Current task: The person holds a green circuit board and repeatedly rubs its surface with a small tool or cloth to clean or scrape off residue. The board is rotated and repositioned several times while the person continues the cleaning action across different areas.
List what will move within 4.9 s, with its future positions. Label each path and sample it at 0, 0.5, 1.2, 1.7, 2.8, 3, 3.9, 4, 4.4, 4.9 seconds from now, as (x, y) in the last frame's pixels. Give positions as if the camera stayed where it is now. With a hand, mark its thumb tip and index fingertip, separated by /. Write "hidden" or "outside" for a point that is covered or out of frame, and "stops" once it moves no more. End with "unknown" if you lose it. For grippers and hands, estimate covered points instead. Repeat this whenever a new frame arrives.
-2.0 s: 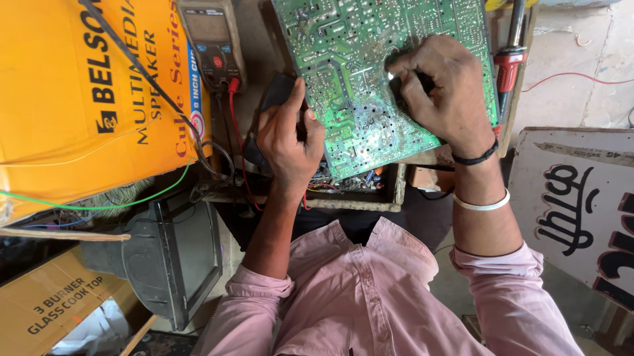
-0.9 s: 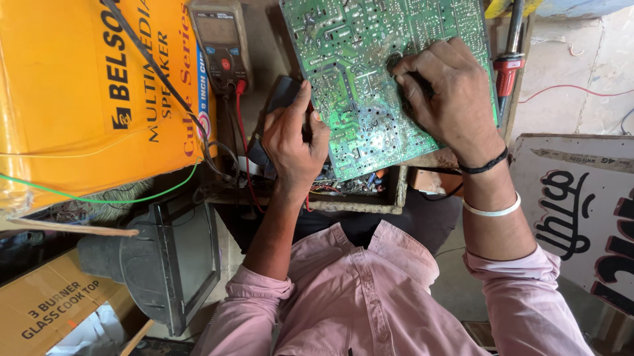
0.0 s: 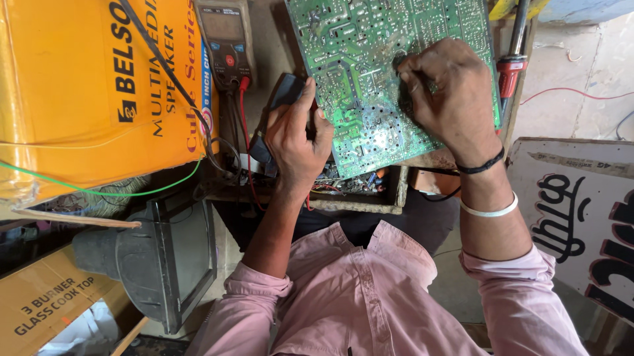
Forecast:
small dark scrubbing wad: (399, 60) (396, 61) (406, 70) (393, 81) (422, 134) (418, 139) (436, 151) (420, 158) (415, 156) (418, 153)
right hand: (407, 75)/(411, 79) (403, 69)/(406, 70) (411, 76)/(411, 71) (407, 94)/(402, 87) (420, 143)/(426, 143) (429, 145)/(435, 144) (433, 158)/(440, 159) (428, 160)/(435, 160) (420, 158)/(427, 161) (419, 156)/(425, 157)

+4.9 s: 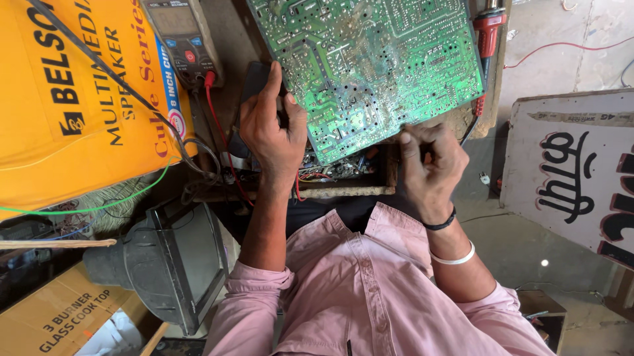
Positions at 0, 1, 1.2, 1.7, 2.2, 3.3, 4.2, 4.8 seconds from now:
small dark scrubbing wad: (404, 129) (404, 126) (406, 123) (416, 123) (434, 120) (426, 120) (433, 119) (434, 116)
right hand: (406, 131)/(412, 132) (406, 131)/(412, 124) (404, 133)/(410, 125) (420, 127)/(424, 120) (435, 127)/(439, 124) (433, 123)/(436, 125) stops

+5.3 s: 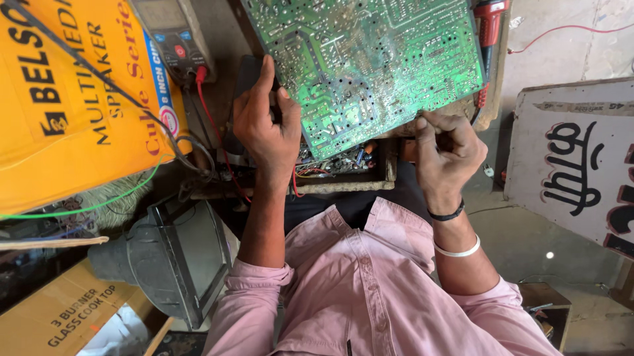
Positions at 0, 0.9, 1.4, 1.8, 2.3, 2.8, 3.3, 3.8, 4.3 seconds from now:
small dark scrubbing wad: (420, 115) (424, 111) (433, 110) (425, 114) stops
left hand: (281, 91)/(266, 60) (279, 90)/(265, 61) (276, 93)/(265, 62) (344, 159)/(262, 62) (340, 155)/(265, 62) stops

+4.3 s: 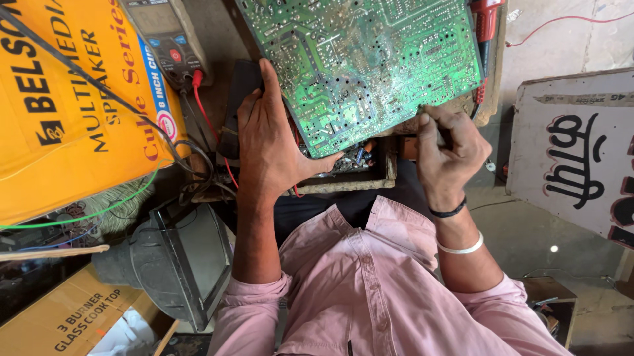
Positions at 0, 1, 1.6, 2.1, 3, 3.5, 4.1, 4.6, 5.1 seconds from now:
small dark scrubbing wad: (422, 110) (431, 107) (433, 105) (462, 102) (442, 109) (430, 109) (444, 109) (430, 110) (425, 110)
right hand: (429, 112)/(433, 110) (432, 114)/(433, 112) (436, 110)/(440, 110) (454, 109)/(455, 110) (435, 115)/(438, 115) (437, 116)/(437, 119) (434, 117)/(437, 119) (430, 120)/(439, 114) (428, 116)/(433, 108)

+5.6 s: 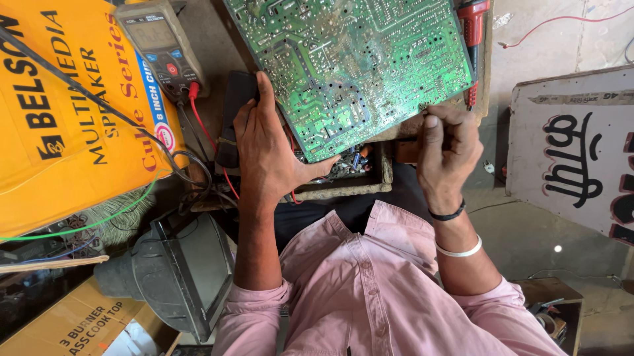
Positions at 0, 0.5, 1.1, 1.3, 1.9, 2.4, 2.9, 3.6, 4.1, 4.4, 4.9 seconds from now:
small dark scrubbing wad: (425, 109) (413, 115) (431, 110) (426, 113) (406, 118) (410, 121) (419, 113) (410, 111) (428, 107) (414, 111) (426, 111)
right hand: (430, 114)/(432, 113) (426, 120)/(424, 118) (428, 118)/(428, 116) (427, 120)/(429, 116) (424, 119)/(426, 114) (419, 121)/(419, 116) (419, 121)/(421, 120) (411, 122)/(411, 118) (430, 113)/(430, 112) (425, 115)/(426, 111) (426, 118)/(426, 115)

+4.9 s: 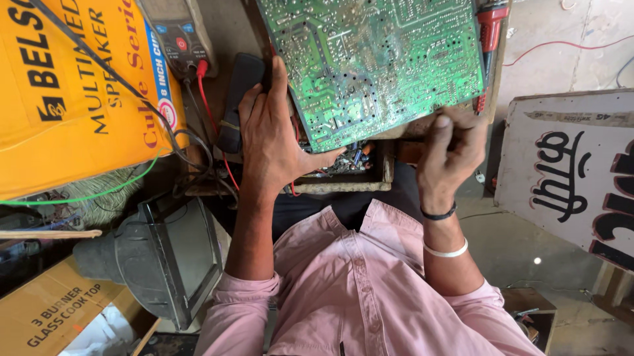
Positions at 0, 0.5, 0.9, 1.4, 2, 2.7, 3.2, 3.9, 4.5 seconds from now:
green circuit board: (372, 44) (369, 45) (371, 45) (373, 45) (384, 17) (378, 35) (380, 51) stops
small dark scrubbing wad: (439, 112) (440, 110) (420, 113) (414, 119) (426, 115) (416, 121) stops
left hand: (340, 149)/(271, 58) (339, 147)/(271, 60) (337, 148)/(270, 62) (340, 147)/(273, 62) (350, 143)/(299, 56) (347, 152)/(293, 70) (345, 148)/(292, 68) stops
right hand: (439, 118)/(439, 115) (443, 115)/(444, 112) (427, 119)/(428, 119) (423, 123)/(424, 120) (428, 123)/(433, 116) (412, 130)/(420, 121) (425, 129)/(431, 130) (422, 125)/(426, 129) (417, 125)/(423, 128)

